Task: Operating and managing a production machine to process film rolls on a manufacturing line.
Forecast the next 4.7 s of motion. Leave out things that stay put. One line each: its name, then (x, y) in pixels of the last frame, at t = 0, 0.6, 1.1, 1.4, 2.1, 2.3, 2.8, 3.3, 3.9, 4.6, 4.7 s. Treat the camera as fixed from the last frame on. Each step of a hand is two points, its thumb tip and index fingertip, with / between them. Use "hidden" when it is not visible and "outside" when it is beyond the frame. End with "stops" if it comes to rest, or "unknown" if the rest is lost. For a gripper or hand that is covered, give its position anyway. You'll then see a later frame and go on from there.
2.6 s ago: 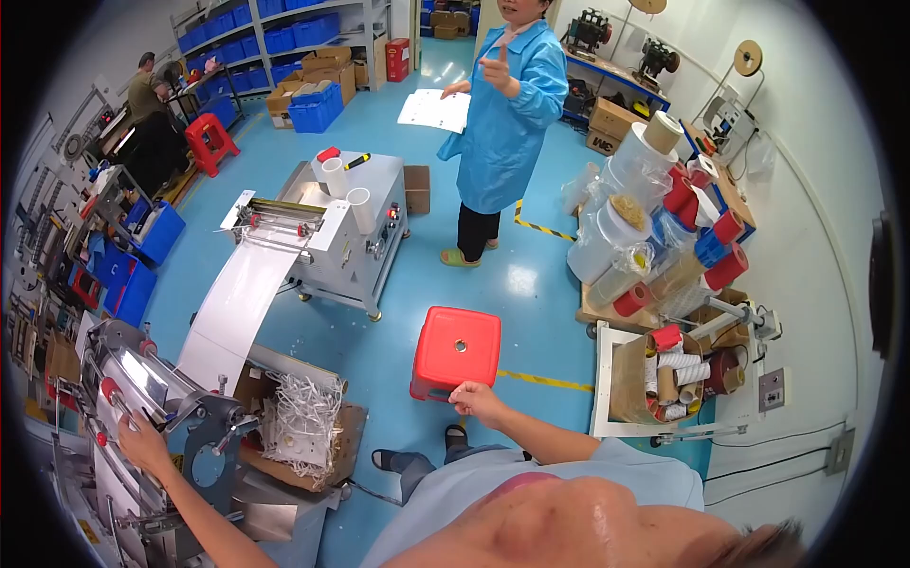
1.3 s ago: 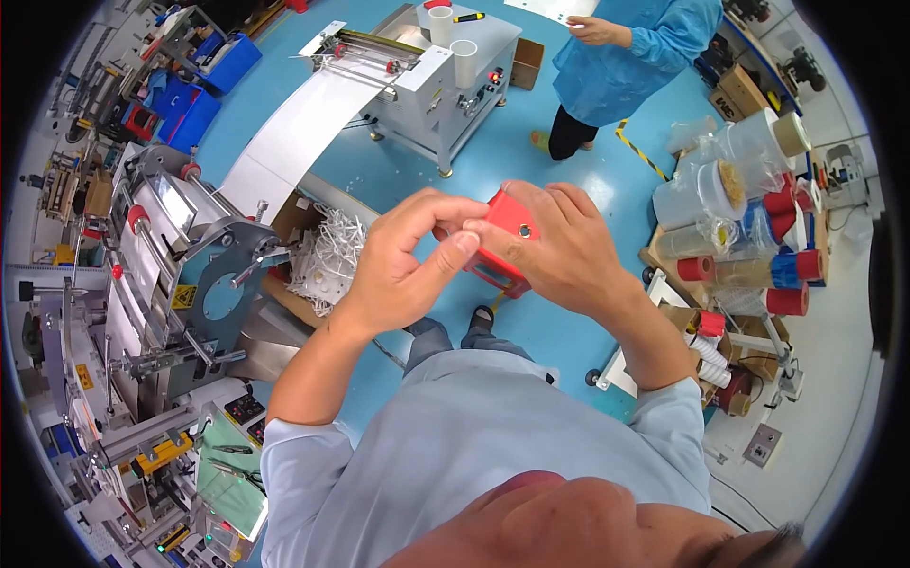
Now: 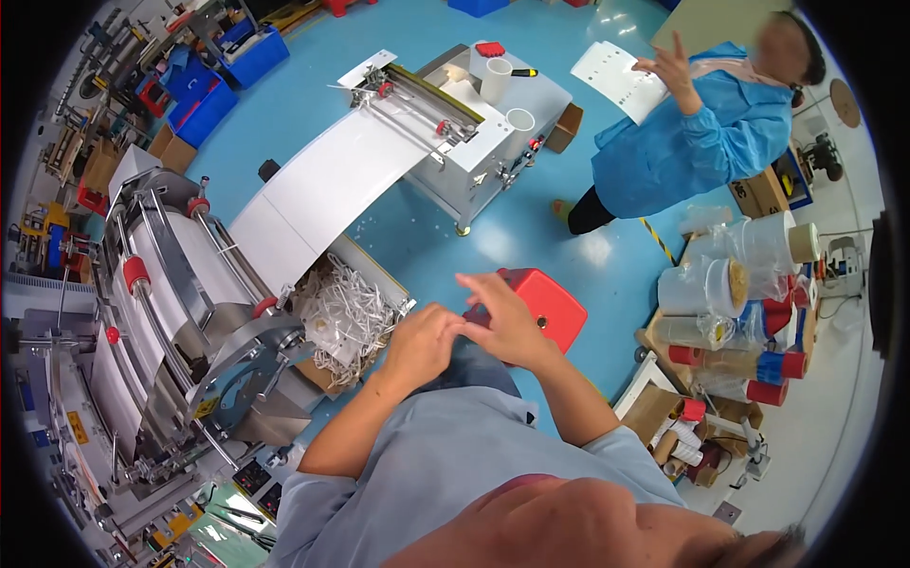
left hand: (461, 329)/(456, 326) (340, 356)/(331, 361) (380, 312)/(375, 322) (403, 152)/(378, 140) (433, 124)/(426, 121) (443, 131)/(440, 126) (476, 150)/(474, 149) (453, 130)/(456, 132) (435, 140)/(438, 144) (372, 179)/(361, 162) (373, 181)/(362, 164)
right hand: (463, 329)/(461, 278) (450, 231)/(445, 198) (530, 91)/(536, 72) (514, 82)/(521, 71) (542, 153)/(533, 160) (540, 182)/(532, 186) (540, 188)/(536, 192) (539, 184)/(534, 187) (558, 255)/(554, 260) (552, 268)/(551, 273) (551, 268)/(551, 274)

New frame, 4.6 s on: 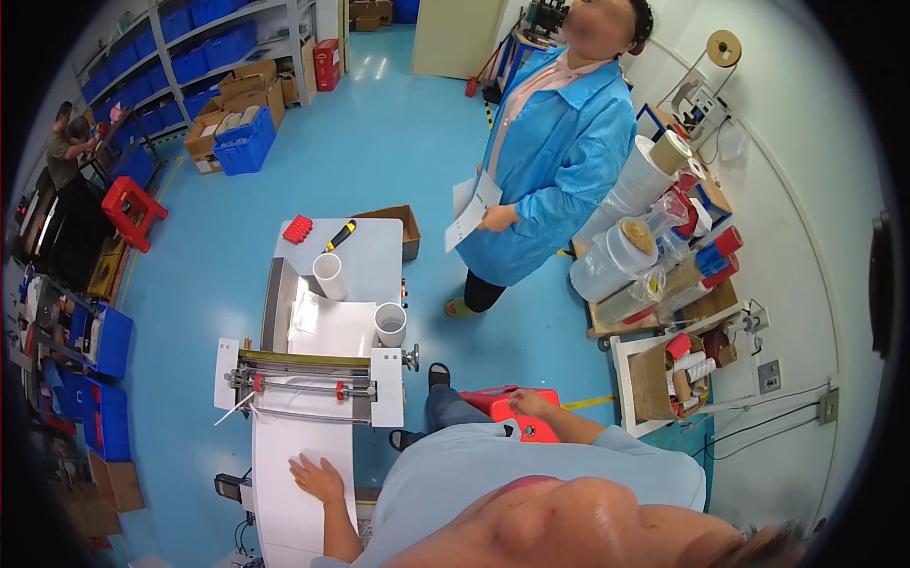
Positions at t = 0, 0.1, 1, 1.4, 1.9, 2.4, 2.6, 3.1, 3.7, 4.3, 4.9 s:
thin white film strip: (235, 409) (235, 409) (235, 409) (235, 409) (228, 413) (243, 400) (240, 404) (232, 414) (248, 405) (254, 414) (271, 423)
left hand: (322, 463)/(300, 456) (324, 464)/(302, 457) (340, 455)/(323, 446) (339, 460)/(323, 453) (259, 397)/(251, 394) (264, 397)/(266, 397) (256, 402)/(256, 400) (260, 403)/(257, 403) (270, 408)/(265, 405) (300, 413)/(284, 407) (279, 416)/(265, 415)
right hand: (508, 401)/(509, 401) (508, 401)/(510, 401) (515, 399)/(514, 400) (513, 393)/(512, 393) (523, 394)/(523, 394) (533, 391)/(532, 393) (524, 386)/(522, 387) (517, 395)/(518, 395) (507, 402)/(509, 404) (521, 394)/(519, 395) (517, 403)/(516, 402)

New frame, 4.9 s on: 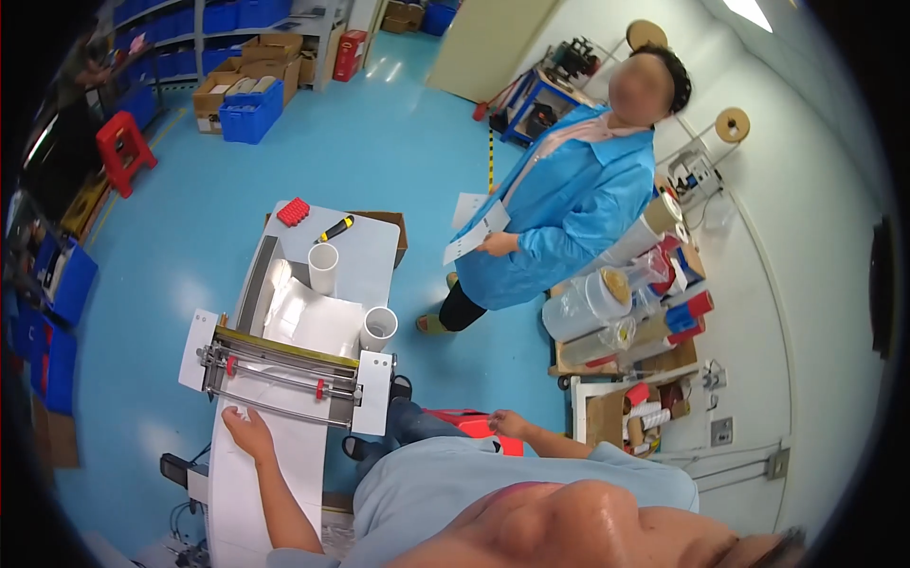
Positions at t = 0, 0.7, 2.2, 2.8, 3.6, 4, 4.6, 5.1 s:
thin white film strip: (239, 412) (240, 421) (231, 428) (223, 431) (230, 430) (227, 427) (221, 434) (220, 407)
left hand: (247, 406)/(233, 402) (246, 432)/(240, 427) (224, 433)/(216, 426) (221, 440)/(216, 436) (224, 437)/(227, 447) (216, 434)/(218, 438) (208, 442)/(213, 443) (215, 416)/(211, 417)
right hand: (487, 425)/(486, 424) (474, 427)/(476, 429) (471, 428)/(471, 428) (468, 423)/(469, 423) (474, 427)/(473, 426) (474, 425)/(475, 425) (493, 421)/(489, 418) (482, 408)/(480, 408)

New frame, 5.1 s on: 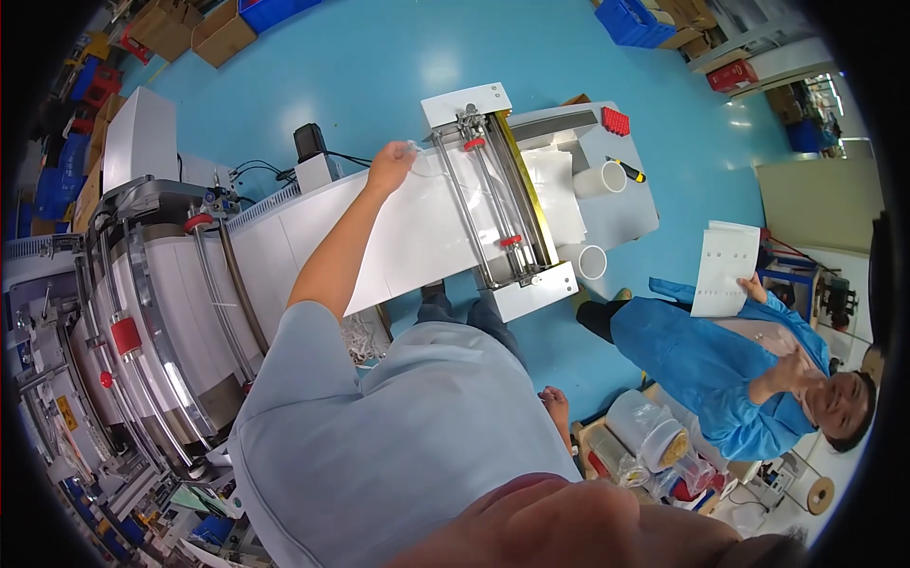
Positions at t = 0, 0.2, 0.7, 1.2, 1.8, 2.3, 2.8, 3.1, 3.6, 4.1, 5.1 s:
thin white film strip: (421, 153) (421, 154) (426, 145) (426, 141) (412, 140) (346, 188) (364, 253) (349, 276) hidden hidden hidden
left hand: (411, 153)/(404, 149) (420, 163)/(410, 155) (417, 145)/(407, 140) (413, 138)/(408, 134) (396, 139)/(389, 142) (348, 182)/(343, 184) (370, 266)/(354, 258) (348, 279)/(346, 289) (345, 360)/(346, 367) (224, 516)/(226, 513) (132, 423)/(134, 422)
right hand: (547, 390)/(545, 388) (546, 394)/(545, 391) (548, 402)/(548, 399) (550, 401)/(549, 399) (547, 396)/(547, 393) (568, 374)/(566, 372) (570, 313)/(567, 306) (551, 271)/(543, 265) (457, 272)/(446, 264) (183, 370)/(170, 352) (142, 396)/(133, 391)

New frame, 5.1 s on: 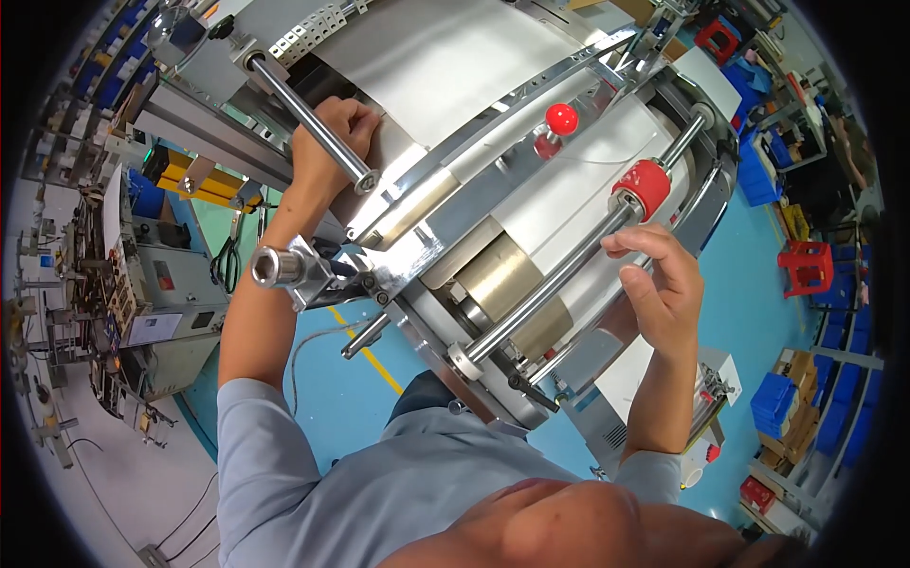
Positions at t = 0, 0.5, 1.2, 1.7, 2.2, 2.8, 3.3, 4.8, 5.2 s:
left hand: (371, 117)/(366, 116) (359, 121)/(352, 120) (377, 118)/(371, 119) (370, 127)/(369, 116) (220, 250)/(220, 246) (198, 180)/(202, 176) (243, 92)/(248, 77) (256, 88)/(258, 62) (277, 71)/(282, 62)

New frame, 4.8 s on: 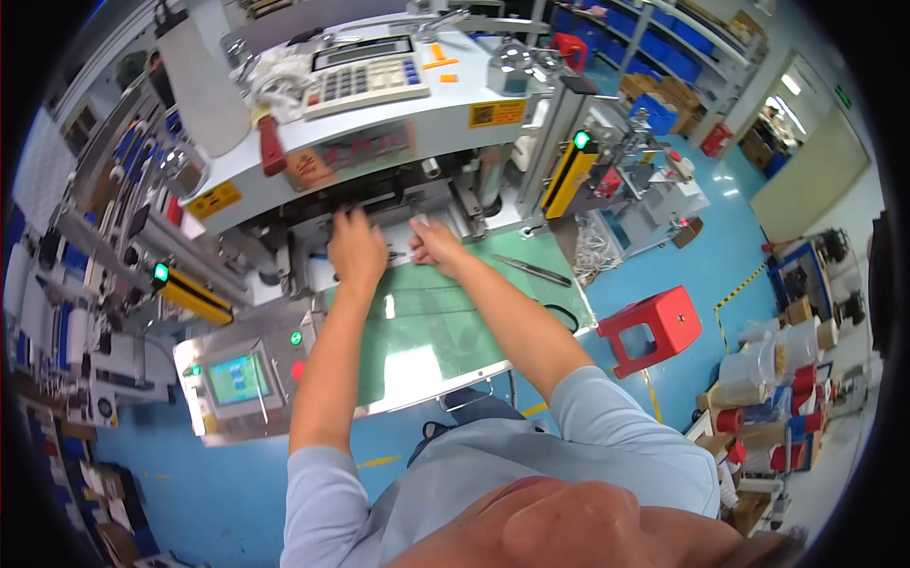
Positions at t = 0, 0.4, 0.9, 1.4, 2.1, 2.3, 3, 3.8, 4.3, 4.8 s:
black die plate: (387, 199) (387, 199) (387, 199) (387, 199) (387, 199) (387, 199) (387, 199) (381, 224) (402, 242) (428, 235)
left hand: (378, 228)/(357, 205) (388, 197)/(373, 195) (385, 203)/(371, 198) (377, 201)/(367, 195) (351, 235)/(332, 244) (352, 232)/(345, 245) (379, 225)/(360, 205) (383, 236)/(367, 231) (379, 194)/(362, 184) (374, 188)/(366, 185)
right hand: (417, 219)/(419, 224) (428, 243)/(442, 216) (409, 225)/(408, 198) (384, 200)/(381, 193) (414, 228)/(432, 214) (418, 217)/(433, 212) (393, 218)/(399, 193) (393, 240)/(393, 227) (396, 260)/(394, 247) (389, 265)/(386, 246)

